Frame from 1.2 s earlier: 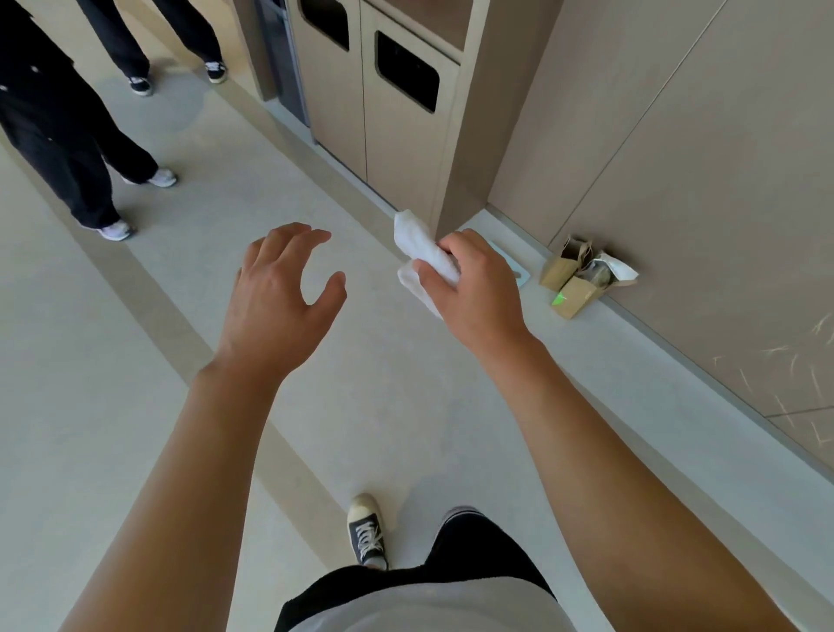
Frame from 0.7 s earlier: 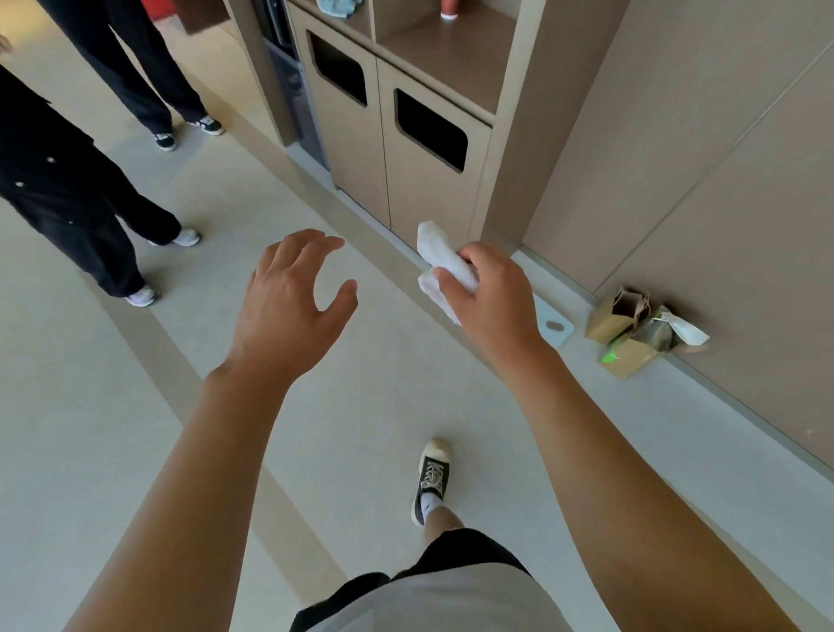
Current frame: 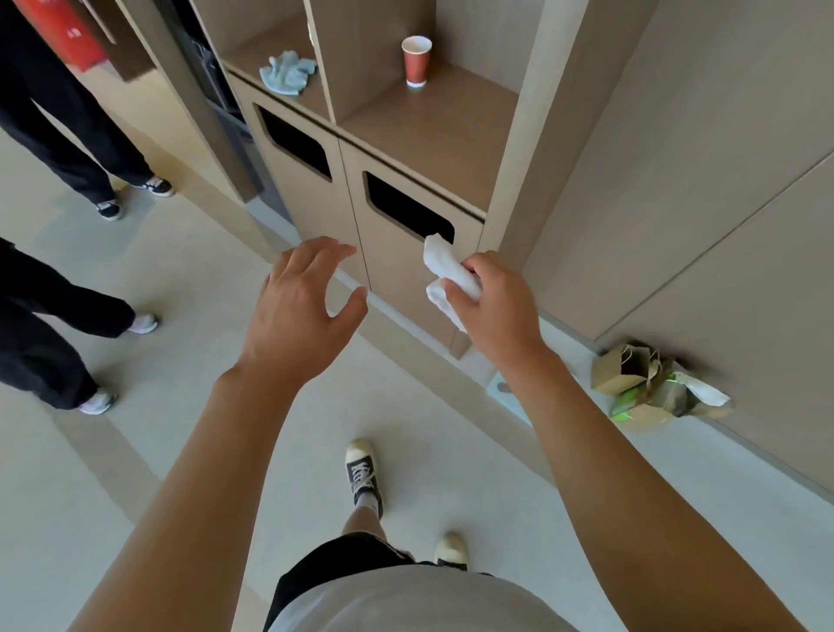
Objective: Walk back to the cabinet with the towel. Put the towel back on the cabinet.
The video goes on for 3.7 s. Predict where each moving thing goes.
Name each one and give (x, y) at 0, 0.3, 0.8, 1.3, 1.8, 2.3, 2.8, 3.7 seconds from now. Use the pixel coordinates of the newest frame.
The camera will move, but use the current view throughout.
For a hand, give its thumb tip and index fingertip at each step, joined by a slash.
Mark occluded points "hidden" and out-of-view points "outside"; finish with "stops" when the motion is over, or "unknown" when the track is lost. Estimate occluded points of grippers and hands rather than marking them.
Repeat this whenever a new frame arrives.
white towel: (447, 272) (436, 197) (449, 146) (454, 140) (462, 160) (452, 155) (461, 164) (468, 132)
left hand: (359, 288)/(349, 251) (358, 194)/(359, 166) (406, 141)/(409, 127) (411, 138)/(419, 129) (429, 176)/(443, 166) (413, 170)/(415, 163) (432, 179)/(448, 165) (443, 152)/(457, 137)
right hand: (452, 281)/(467, 287) (439, 204)/(451, 209) (451, 154)/(457, 155) (444, 153)/(462, 146) (464, 181)/(473, 170) (476, 165)/(482, 150) (462, 191)/(470, 172) (473, 162)/(481, 136)

